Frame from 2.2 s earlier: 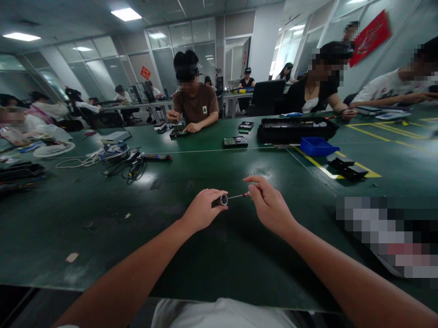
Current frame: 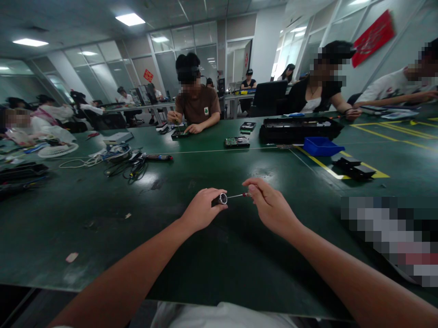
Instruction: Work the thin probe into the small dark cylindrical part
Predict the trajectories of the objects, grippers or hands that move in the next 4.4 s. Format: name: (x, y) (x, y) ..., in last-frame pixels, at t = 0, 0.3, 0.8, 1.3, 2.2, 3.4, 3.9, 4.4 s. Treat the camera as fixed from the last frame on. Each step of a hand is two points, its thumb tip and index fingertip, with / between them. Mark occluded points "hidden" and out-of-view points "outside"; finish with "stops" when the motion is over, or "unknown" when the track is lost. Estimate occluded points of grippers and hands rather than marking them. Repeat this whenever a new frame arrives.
thin metal probe with red handle: (242, 195) (247, 190) (244, 190) (240, 192) (243, 191) (252, 182) stops
small dark cylinder with silver rim: (220, 200) (223, 200) (220, 198) (219, 197) (221, 199) (220, 202) (204, 193) (189, 186)
left hand: (226, 206)/(228, 193) (225, 205)/(230, 191) (226, 206)/(228, 193) (225, 203)/(227, 190) (226, 206)/(228, 192) (228, 207)/(228, 200) (252, 241)/(251, 231) (199, 188)/(201, 185)
right hand: (250, 186)/(243, 186) (257, 177)/(251, 184) (252, 181)/(247, 185) (249, 187)/(244, 188) (251, 185)/(246, 186) (268, 172)/(261, 176) stops

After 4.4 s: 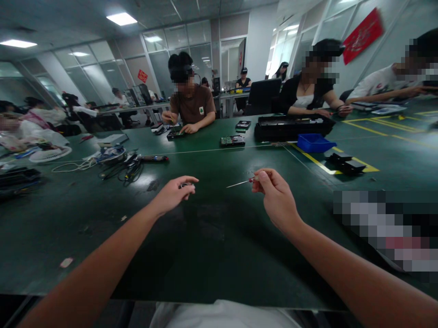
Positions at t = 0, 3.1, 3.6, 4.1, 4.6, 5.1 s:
small dark cylinder with silver rim: (185, 186) hidden hidden (68, 188) (193, 184) (212, 195)
right hand: (261, 172)/(254, 175) (252, 176)/(247, 181) (252, 176)/(247, 181) (252, 176)/(247, 181) (256, 172)/(250, 177) (259, 173)/(250, 176)

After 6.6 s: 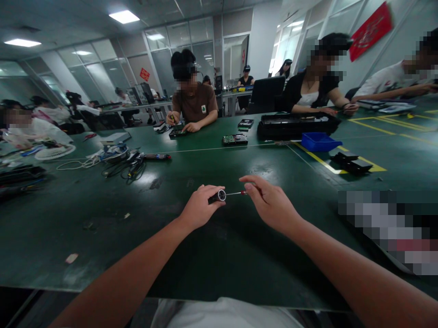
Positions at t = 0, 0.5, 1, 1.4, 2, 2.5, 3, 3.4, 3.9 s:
thin metal probe with red handle: (240, 193) (240, 193) (240, 188) (244, 185) stops
small dark cylinder with silver rim: (218, 196) (219, 198) (218, 196) (219, 195) (219, 196) (219, 195) (208, 182) (217, 199) (220, 202)
small round silver insert: (222, 195) (222, 197) (222, 194) (223, 194) (223, 195) (224, 195) (227, 202) stops
left hand: (223, 202)/(226, 188) (224, 203)/(227, 190) (223, 201)/(226, 187) (222, 200)/(226, 186) (222, 201)/(226, 188) (222, 202)/(227, 188) (214, 185)/(215, 176) (226, 203)/(226, 198) (229, 207)/(229, 200)
right hand: (245, 186)/(239, 181) (247, 187)/(240, 181) (248, 182)/(245, 183) (256, 173)/(252, 178) (251, 180)/(248, 183) stops

